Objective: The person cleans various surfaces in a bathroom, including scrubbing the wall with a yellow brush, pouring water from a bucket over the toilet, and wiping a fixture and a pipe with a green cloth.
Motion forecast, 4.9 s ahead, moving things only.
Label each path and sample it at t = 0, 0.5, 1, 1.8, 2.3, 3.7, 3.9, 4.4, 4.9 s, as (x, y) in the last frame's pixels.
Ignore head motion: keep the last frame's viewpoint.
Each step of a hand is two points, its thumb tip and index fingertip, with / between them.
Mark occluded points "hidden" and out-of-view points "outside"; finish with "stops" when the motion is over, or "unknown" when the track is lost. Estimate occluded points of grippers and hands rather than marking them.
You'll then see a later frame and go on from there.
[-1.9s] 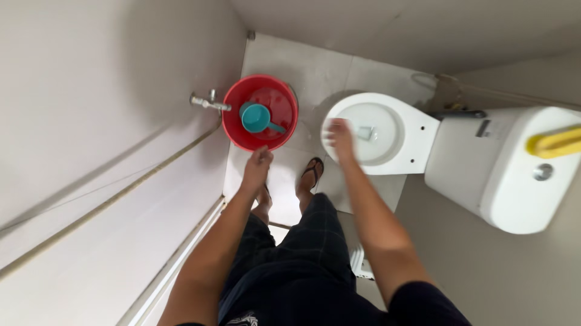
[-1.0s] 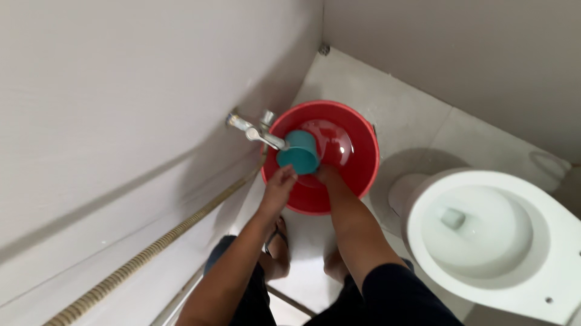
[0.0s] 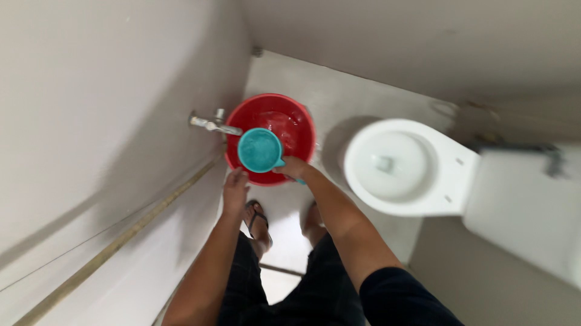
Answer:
teal plastic water dipper: (261, 151) (405, 224) outside outside hidden outside outside outside outside
left hand: (245, 174)/(242, 167) (333, 183)/(341, 181) (517, 242)/(511, 237) outside/(528, 320) outside (480, 322)/(471, 306) (463, 303)/(455, 288) outside outside
right hand: (273, 170)/(277, 171) (379, 259)/(371, 254) outside outside outside outside outside outside outside

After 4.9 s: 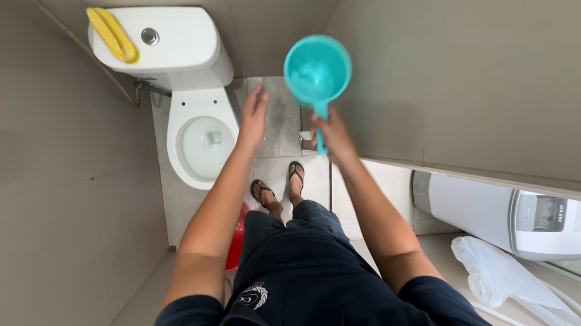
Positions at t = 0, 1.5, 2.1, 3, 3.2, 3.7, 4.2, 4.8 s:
teal plastic water dipper: (318, 72) (270, 151) (301, 10) (280, 136) (273, 140) (274, 140) (278, 149) (316, 30)
left hand: (265, 96)/(260, 83) (244, 156)/(245, 153) (238, 74)/(236, 64) (258, 143)/(254, 135) (255, 148)/(251, 140) (250, 149)/(250, 143) (250, 156)/(252, 150) (277, 59)/(270, 43)
right hand: (315, 116)/(316, 115) (281, 174)/(281, 175) (301, 45)/(295, 45) (289, 171)/(287, 168) (286, 174)/(284, 170) (282, 170)/(285, 171) (285, 177)/(286, 176) (314, 61)/(312, 63)

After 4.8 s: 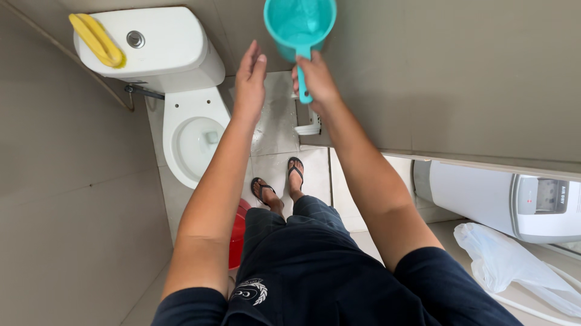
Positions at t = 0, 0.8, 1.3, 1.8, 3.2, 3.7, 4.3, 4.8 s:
teal plastic water dipper: (300, 25) (258, 146) (248, 170) (233, 168) (227, 145) (228, 152) (250, 141) (247, 127)
left hand: (261, 57)/(254, 41) (239, 160)/(234, 152) (234, 185)/(229, 179) (215, 183)/(212, 178) (211, 159)/(207, 151) (210, 167)/(206, 155) (213, 165)/(210, 154) (207, 162)/(205, 151)
right hand: (299, 57)/(298, 60) (272, 174)/(273, 176) (264, 197)/(269, 195) (247, 200)/(254, 193) (244, 185)/(250, 175) (243, 189)/(247, 181) (256, 175)/(259, 170) (267, 156)/(260, 159)

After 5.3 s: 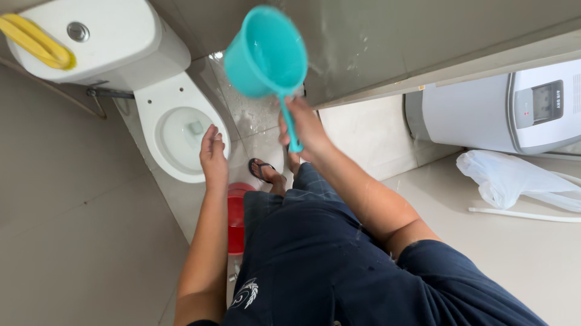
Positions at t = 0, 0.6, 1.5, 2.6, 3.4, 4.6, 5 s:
teal plastic water dipper: (267, 56) (231, 132) (227, 116) (224, 163) (224, 86) (211, 182) (246, 198)
left hand: (217, 137)/(213, 125) (207, 179)/(204, 173) (209, 162)/(204, 154) (198, 173)/(193, 166) (200, 160)/(194, 152) (223, 207)/(222, 201) (257, 217)/(255, 213)
right hand: (288, 95)/(279, 102) (252, 154)/(253, 156) (255, 131)/(250, 140) (245, 174)/(245, 177) (256, 105)/(247, 113) (227, 199)/(230, 197) (253, 213)/(257, 209)

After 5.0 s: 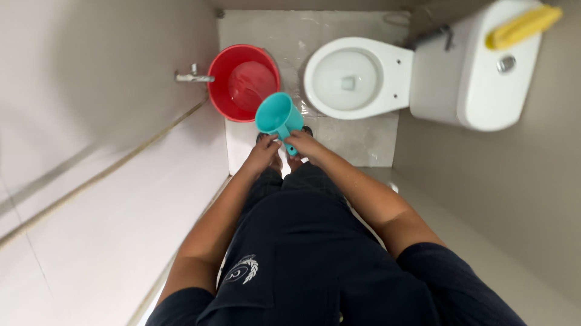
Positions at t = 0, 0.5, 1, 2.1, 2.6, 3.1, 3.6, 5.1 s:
teal plastic water dipper: (279, 116) (270, 120) (264, 95) (258, 79) stops
yellow scrub brush: (523, 27) (523, 27) (523, 27) (523, 26) (446, 34) outside outside outside
left hand: (279, 142)/(278, 136) (260, 158)/(260, 153) (250, 154)/(250, 150) (367, 80)/(364, 71) (324, 63)/(319, 55) (277, 3)/outside outside outside
right hand: (285, 139)/(284, 141) (269, 136)/(269, 139) (258, 112)/(258, 108) (520, 23)/(534, 25) (433, 44)/(445, 31) outside outside outside

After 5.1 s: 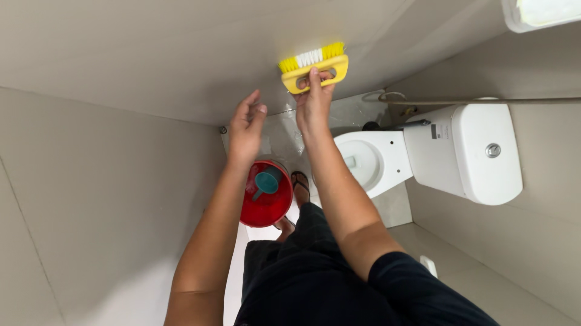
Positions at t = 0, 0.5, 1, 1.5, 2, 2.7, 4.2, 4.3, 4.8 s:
yellow scrub brush: (313, 69) (345, 40) (335, 65) (330, 64) (317, 43) (286, 71) (268, 86) (263, 78) (293, 80)
left hand: (263, 107)/(257, 91) (279, 103)/(274, 85) (269, 105)/(263, 88) (245, 128)/(240, 112) (237, 148)/(233, 133) (220, 139)/(216, 124) (214, 159)/(209, 146) (219, 157)/(215, 143) (235, 143)/(232, 131)
right hand: (316, 67)/(319, 75) (347, 42)/(350, 49) (344, 63)/(339, 71) (329, 62)/(332, 70) (319, 43)/(318, 49) (291, 64)/(282, 65) (268, 86)/(263, 91) (268, 79)/(263, 81) (296, 83)/(295, 87)

